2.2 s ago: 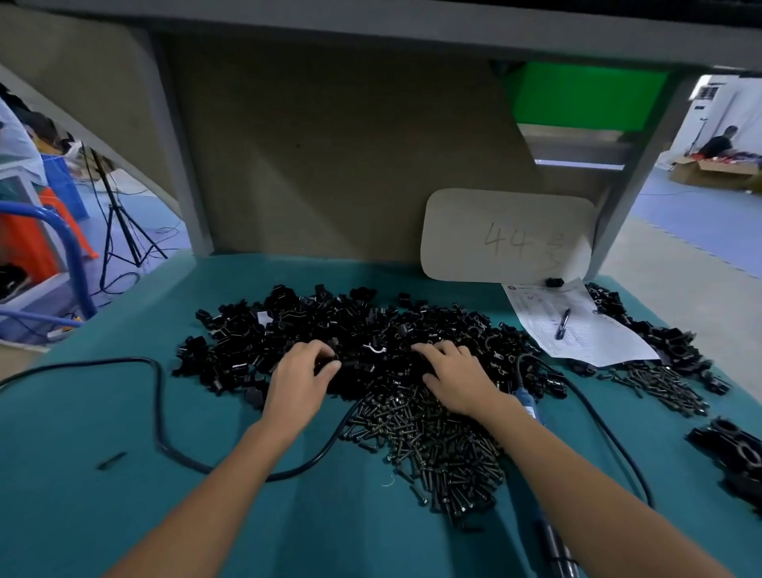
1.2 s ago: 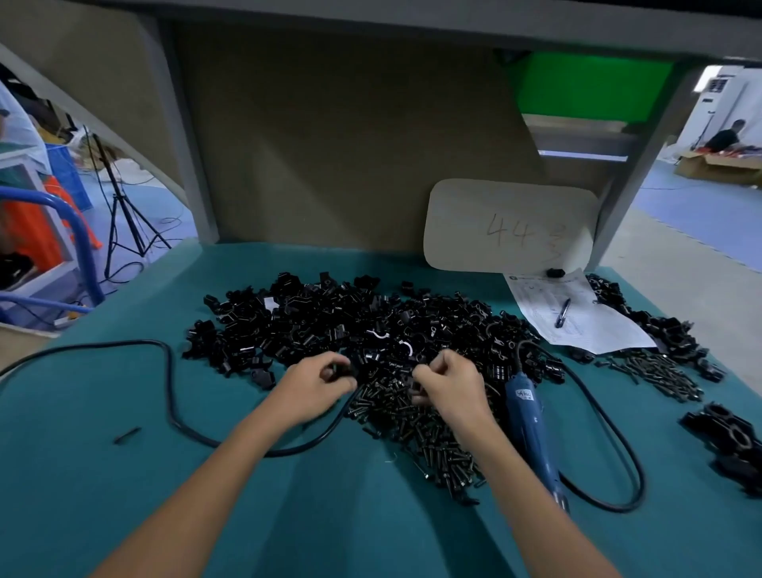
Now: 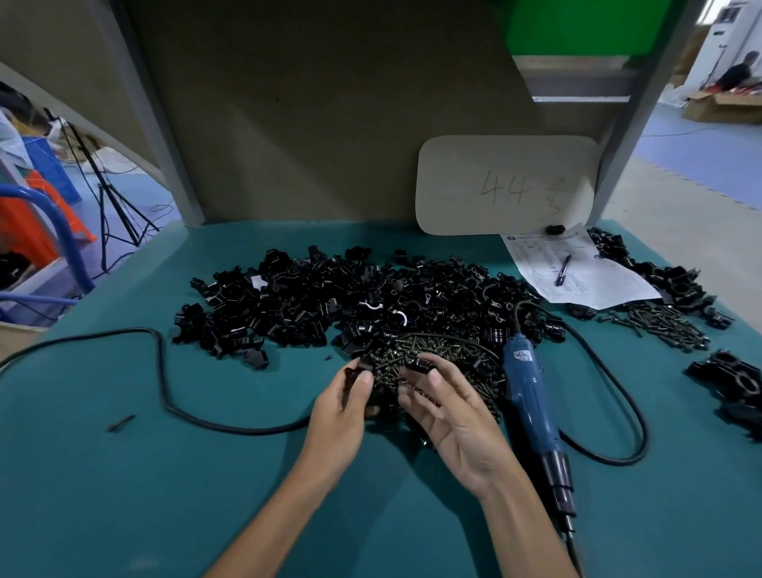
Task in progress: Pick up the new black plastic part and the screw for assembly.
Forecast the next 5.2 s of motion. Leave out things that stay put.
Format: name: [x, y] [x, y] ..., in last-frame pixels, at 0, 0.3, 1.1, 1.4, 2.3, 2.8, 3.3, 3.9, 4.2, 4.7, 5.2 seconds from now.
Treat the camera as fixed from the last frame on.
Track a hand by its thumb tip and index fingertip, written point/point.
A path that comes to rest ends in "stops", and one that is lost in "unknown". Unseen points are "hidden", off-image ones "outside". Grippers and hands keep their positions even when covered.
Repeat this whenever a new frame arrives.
black plastic clamp half: [356, 378] [364, 394] [378, 394] [376, 393] [380, 392] stops
black plastic clamp half: [419, 366] [416, 378] [401, 392] [396, 393] [395, 386] [397, 384] [396, 386] [397, 386] [398, 387] [398, 387] [388, 387]
left hand: [368, 372]/[377, 359] [382, 387]/[367, 348] [392, 392]/[387, 374] [386, 388]/[384, 371] [397, 391]/[394, 370] [399, 394]/[393, 369] [399, 396]/[395, 366] [401, 398]/[394, 368] [402, 398]/[395, 368] [401, 396]/[394, 368] [399, 391]/[386, 362]
right hand: [426, 371]/[414, 356] [434, 368]/[418, 355] [409, 401]/[400, 376] [402, 392]/[397, 378] [406, 383]/[399, 372] [408, 380]/[398, 367] [404, 385]/[398, 379] [404, 387]/[404, 387] [404, 387]/[404, 388] [403, 386]/[404, 388] [409, 486]/[415, 474]

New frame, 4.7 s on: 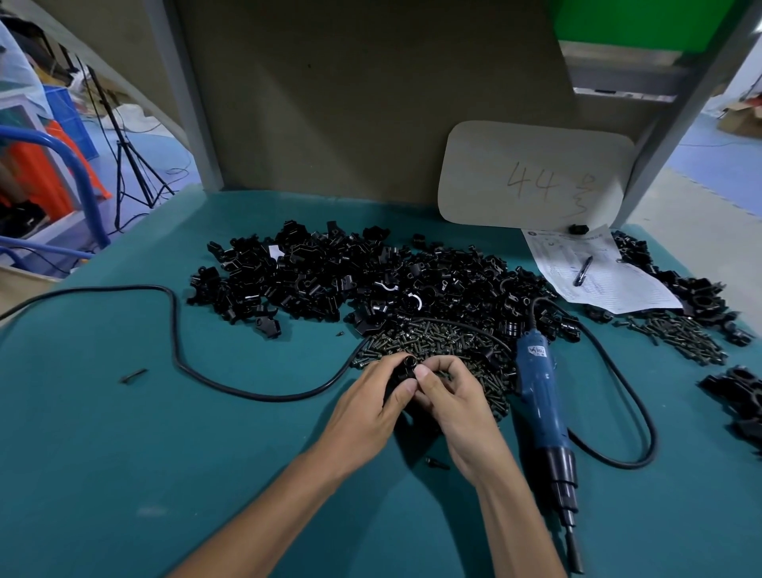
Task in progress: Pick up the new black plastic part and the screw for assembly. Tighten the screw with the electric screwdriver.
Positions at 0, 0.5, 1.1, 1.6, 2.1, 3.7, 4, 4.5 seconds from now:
blue electric screwdriver: [548, 418] [548, 418] [548, 418] [548, 418] [548, 418] [533, 363] stops
black plastic clamp half: [400, 374] [395, 372] [399, 373] [403, 375] [406, 377] [406, 383] stops
dark metal screw: [437, 464] [435, 464] [424, 372] [421, 370] [422, 374] [424, 381] [425, 386] [424, 387]
left hand: [414, 378]/[407, 349] [411, 373]/[399, 343] [413, 375]/[406, 349] [413, 380]/[408, 351] [413, 382]/[412, 355] [418, 387]/[412, 361] [421, 389]/[416, 366] [422, 392]/[418, 369]
right hand: [416, 368]/[416, 370] [413, 465]/[420, 455] [433, 366]/[426, 358] [422, 360]/[421, 381] [422, 362]/[435, 400] [569, 338]/[544, 339] stops

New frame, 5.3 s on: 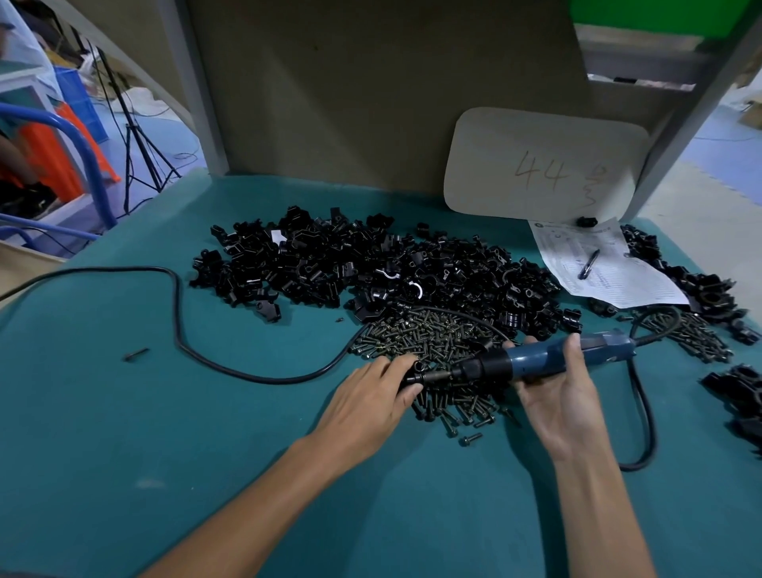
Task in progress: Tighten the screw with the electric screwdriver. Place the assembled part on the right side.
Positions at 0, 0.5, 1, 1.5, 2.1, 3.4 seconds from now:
blue electric screwdriver: [532, 360] [536, 355] [608, 358] [580, 422] stops
black plastic clamp half: [410, 378] [409, 377] [363, 347] [356, 349] [374, 359] [402, 379]
black plastic clamp half: [414, 374] [415, 372] [384, 364] [351, 355] [370, 365] [408, 375]
dark metal screw: hidden hidden [404, 441] [404, 441] [422, 411] [419, 365]
left hand: [418, 380]/[415, 357] [419, 380]/[415, 361] [373, 338]/[378, 326] [372, 337]/[378, 330] [392, 350]/[381, 373] [416, 384]/[416, 344]
right hand: [568, 334]/[545, 333] [584, 333]/[555, 329] [586, 321]/[606, 329] [429, 413]/[430, 380] [425, 412]/[427, 416] [424, 361]/[421, 374]

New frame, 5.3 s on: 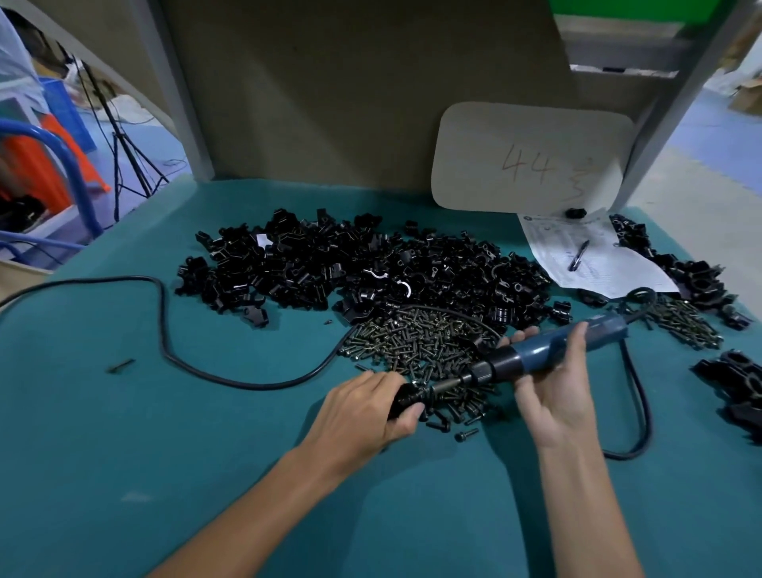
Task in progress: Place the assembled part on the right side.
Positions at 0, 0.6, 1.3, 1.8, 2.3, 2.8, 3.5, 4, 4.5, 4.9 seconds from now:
blue electric screwdriver: [532, 355] [533, 357] [525, 363] [522, 363] [518, 363] [516, 363] [559, 347] [540, 407] stops
black plastic clamp half: [405, 398] [406, 419] [401, 408] [402, 407] [401, 405] [400, 405] [371, 382] [427, 354] outside hidden
black plastic clamp half: [411, 394] [412, 415] [406, 404] [406, 403] [406, 401] [405, 401] [365, 389] [422, 361] outside hidden
dark metal screw: [425, 392] [424, 410] [416, 405] hidden hidden hidden hidden hidden hidden hidden
left hand: [418, 403]/[397, 399] [420, 418]/[393, 430] [429, 415]/[393, 407] [426, 410]/[389, 407] [425, 410]/[389, 405] [423, 409]/[390, 405] [396, 375]/[364, 402] [453, 360]/[432, 339] [413, 325]/[417, 319] [376, 321]/[375, 282]
right hand: [581, 325]/[546, 320] [584, 328]/[542, 324] [561, 331]/[533, 335] [561, 332]/[530, 333] [562, 334]/[529, 335] [557, 333]/[521, 334] [568, 310]/[559, 318] [482, 353]/[495, 321] [751, 456]/outside [569, 400]/[569, 372]

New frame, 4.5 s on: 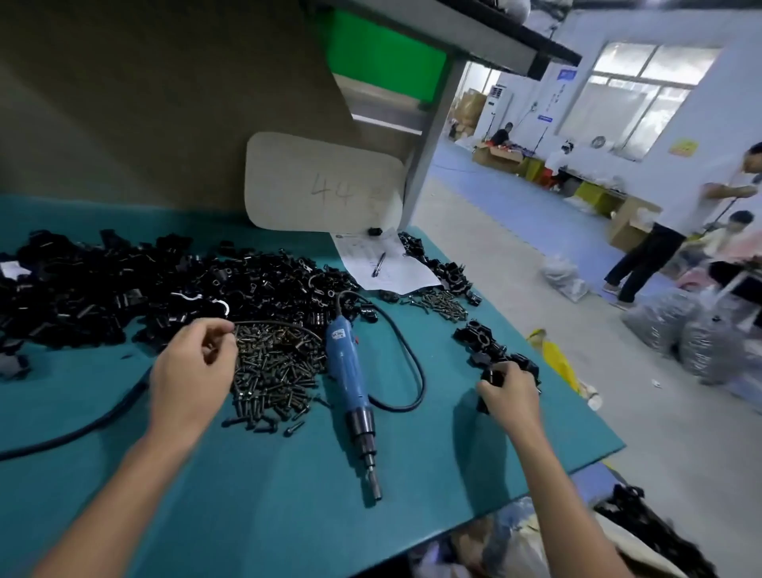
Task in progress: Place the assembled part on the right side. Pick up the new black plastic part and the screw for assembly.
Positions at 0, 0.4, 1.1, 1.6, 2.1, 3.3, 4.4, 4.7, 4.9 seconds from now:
black plastic clamp half: hidden [183, 327] [110, 306] [161, 345] [127, 350] [185, 378] [191, 383] stops
black plastic clamp half: hidden hidden hidden hidden [241, 322] [200, 368] [207, 366] stops
dark metal screw: hidden [176, 466] [199, 423] [252, 353] hidden hidden hidden hidden hidden
left hand: [229, 337]/[233, 331] [191, 343]/[185, 303] [122, 289]/[138, 302] [186, 368]/[178, 320] [174, 347]/[158, 335] [210, 378]/[214, 360] [217, 373]/[211, 342] stops
right hand: [480, 383]/[491, 371] [370, 374]/[369, 352] [195, 419]/[195, 426] [256, 342]/[244, 335] [232, 326]/[230, 313] [218, 363]/[201, 348] [220, 368]/[210, 361] stops

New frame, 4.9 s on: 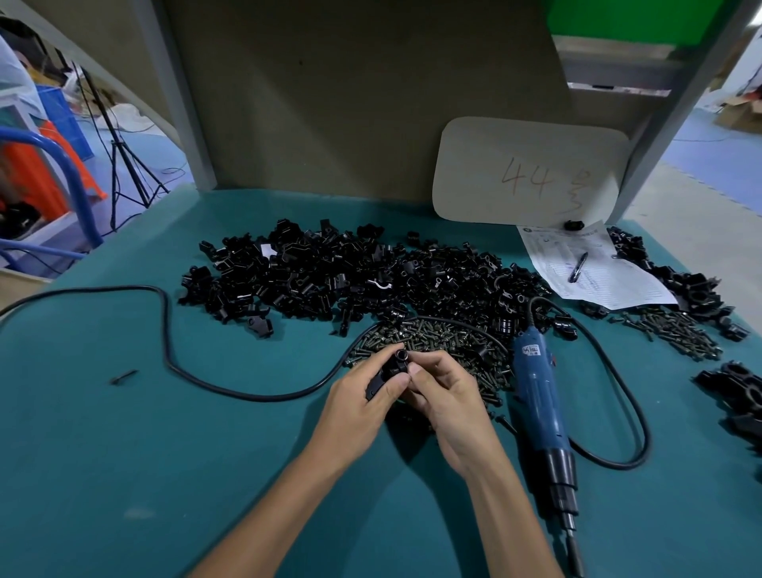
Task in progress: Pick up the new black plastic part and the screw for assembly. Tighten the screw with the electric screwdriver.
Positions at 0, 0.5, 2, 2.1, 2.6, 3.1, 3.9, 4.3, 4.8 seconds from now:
blue electric screwdriver: [547, 422] [547, 422] [547, 422] [547, 422] [547, 422] [547, 422] [565, 393] [546, 372] [539, 370]
black plastic clamp half: [383, 375] [359, 364] [383, 370] [384, 371] [386, 373] [392, 379] [398, 385] [402, 382] [405, 385]
black plastic clamp half: [398, 361] [365, 355] [395, 360] [395, 361] [395, 365] [399, 372] [403, 379] [410, 377] [412, 380]
dark metal screw: hidden [407, 410] [406, 361] [405, 360] [406, 366] [417, 369] [422, 378] stops
left hand: [405, 375]/[401, 341] [381, 354]/[366, 330] [400, 369]/[392, 344] [401, 371]/[398, 346] [405, 376]/[398, 355] [411, 379]/[405, 356] [415, 385]/[411, 359] [417, 388]/[411, 359] [418, 390]/[414, 365]
right hand: [409, 365]/[401, 357] [407, 405]/[404, 400] [408, 354]/[401, 359] [405, 349]/[409, 370] [406, 355]/[421, 388] [419, 358]/[423, 381] [570, 345]/[546, 356] [590, 335]/[565, 340] [579, 338]/[556, 342]

